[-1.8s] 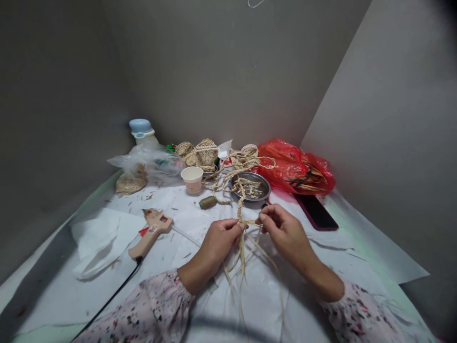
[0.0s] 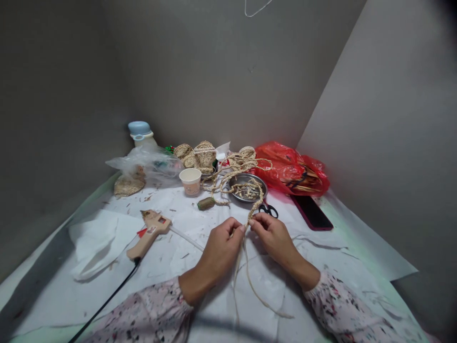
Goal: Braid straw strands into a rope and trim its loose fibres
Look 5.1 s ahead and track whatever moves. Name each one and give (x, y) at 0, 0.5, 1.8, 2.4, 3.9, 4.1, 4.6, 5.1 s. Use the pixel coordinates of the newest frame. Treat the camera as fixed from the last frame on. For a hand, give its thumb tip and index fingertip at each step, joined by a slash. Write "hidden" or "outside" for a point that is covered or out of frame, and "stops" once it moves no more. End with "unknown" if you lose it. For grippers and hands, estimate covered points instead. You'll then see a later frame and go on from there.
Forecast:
braided straw rope: (249, 219) (251, 218) (246, 220) (236, 220) (233, 218) (234, 218) (236, 219) (237, 219)
left hand: (244, 226)/(244, 237) (249, 238)/(251, 253) (251, 226)/(246, 241) (241, 222)/(236, 234) (237, 217)/(235, 228) (237, 217)/(236, 229) (242, 220)/(239, 230) (243, 220)/(241, 231)
right hand: (251, 221)/(250, 225) (251, 218)/(249, 224) (247, 227)/(244, 233) (244, 234)/(239, 236) (281, 221)/(280, 223) (281, 208)/(278, 204) (245, 232)/(240, 221) (240, 237)/(237, 223)

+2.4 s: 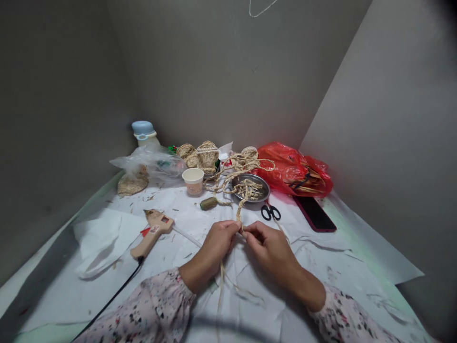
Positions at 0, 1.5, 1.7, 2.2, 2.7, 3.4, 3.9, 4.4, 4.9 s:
braided straw rope: (239, 220) (236, 219) (236, 219) (239, 219) (240, 220) (246, 223) (246, 224) (251, 221) (254, 220)
left hand: (244, 222)/(239, 235) (240, 218)/(238, 229) (240, 218)/(238, 230) (245, 220)/(242, 231) (246, 221)/(244, 232) (254, 228)/(250, 240) (253, 230)/(247, 240) (244, 228)/(243, 238) (252, 243)/(252, 256)
right hand: (247, 235)/(242, 236) (284, 222)/(283, 224) (284, 209)/(281, 205) (248, 233)/(243, 221) (243, 238)/(239, 224) (251, 228)/(246, 232) (250, 229)/(245, 232) (253, 226)/(250, 228) (253, 224)/(252, 229)

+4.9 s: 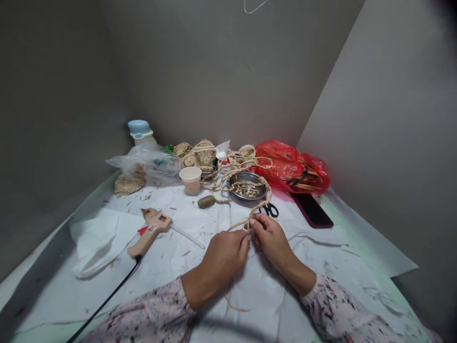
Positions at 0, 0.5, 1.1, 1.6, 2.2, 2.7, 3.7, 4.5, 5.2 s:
braided straw rope: (251, 216) (256, 213) (247, 218) (244, 219) (236, 218) (237, 218) (240, 221) (242, 220) (247, 219)
left hand: (249, 239)/(250, 252) (250, 237)/(252, 249) (243, 231)/(245, 239) (243, 227)/(242, 240) (239, 222)/(233, 233) (241, 219)/(239, 232) (246, 228)/(248, 237) (240, 229)/(242, 239) (247, 236)/(248, 243)
right hand: (250, 220)/(249, 225) (255, 214)/(255, 222) (246, 224)/(247, 231) (246, 225)/(242, 229) (244, 236)/(236, 228) (245, 229)/(244, 234) (242, 227)/(238, 231) (248, 227)/(244, 231) (249, 221)/(247, 225)

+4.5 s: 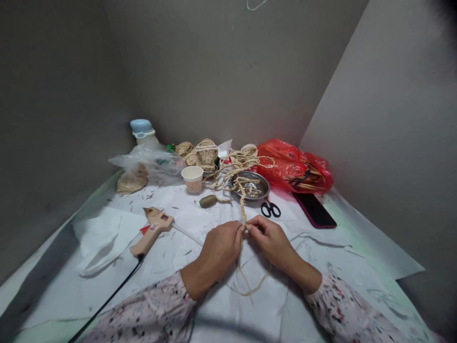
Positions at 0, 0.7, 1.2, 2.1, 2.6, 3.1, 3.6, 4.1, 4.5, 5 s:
braided straw rope: (244, 220) (249, 219) (255, 217) (243, 221) (242, 220) (236, 218) (238, 214) (242, 219) stops
left hand: (242, 228)/(244, 239) (249, 236)/(250, 243) (252, 240)/(248, 250) (247, 226)/(247, 240) (244, 225)/(240, 238) (243, 220)/(240, 233) (243, 217)/(241, 231) (248, 222)/(251, 237) (246, 228)/(250, 237) (241, 226)/(241, 234)
right hand: (250, 227)/(246, 231) (251, 221)/(249, 225) (256, 214)/(254, 224) (247, 225)/(242, 229) (249, 222)/(246, 233) (243, 240)/(238, 242) (252, 229)/(248, 230) (244, 226)/(240, 229) (250, 228)/(246, 231) (249, 228)/(246, 231)

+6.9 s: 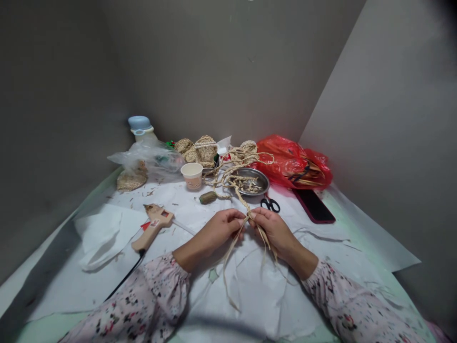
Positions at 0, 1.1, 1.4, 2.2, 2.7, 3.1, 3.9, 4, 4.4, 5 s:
braided straw rope: (248, 212) (250, 211) (250, 210) (246, 213) (246, 214) (244, 214) (235, 214) (234, 214) (235, 213) (241, 217)
left hand: (246, 223)/(248, 224) (244, 223)/(247, 224) (239, 221)/(246, 223) (252, 224)/(245, 225) (250, 224)/(248, 230) (252, 221)/(250, 233) (241, 216)/(236, 228) (242, 216)/(235, 228) (243, 213)/(239, 225) (245, 225)/(246, 233)
right hand: (250, 214)/(250, 219) (252, 215)/(252, 219) (252, 215)/(252, 219) (249, 216)/(249, 220) (248, 217)/(247, 221) (246, 219)/(246, 224) (244, 229)/(236, 225) (243, 232)/(233, 225) (261, 215)/(254, 219) (246, 224)/(241, 227)

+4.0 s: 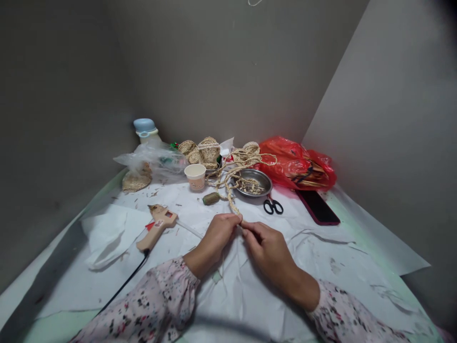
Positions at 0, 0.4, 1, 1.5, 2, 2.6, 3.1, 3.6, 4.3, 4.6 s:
braided straw rope: (237, 214) (239, 213) (244, 218) (248, 217) (251, 215) (256, 211) (251, 216) (245, 217) stops
left hand: (245, 217)/(238, 229) (246, 214)/(242, 226) (248, 226)/(250, 233) (245, 224)/(244, 232) (254, 229)/(258, 244) (261, 233)/(261, 249) (249, 222)/(251, 233) (250, 221)/(245, 232) (245, 218)/(239, 226) (248, 217)/(246, 228)
right hand: (247, 233)/(236, 226) (265, 215)/(258, 220) (249, 225)/(244, 227) (253, 223)/(252, 228) (254, 219)/(253, 223) (258, 212)/(259, 219) (253, 219)/(251, 223) (253, 220)/(248, 225) (246, 238)/(237, 235) (256, 216)/(249, 216)

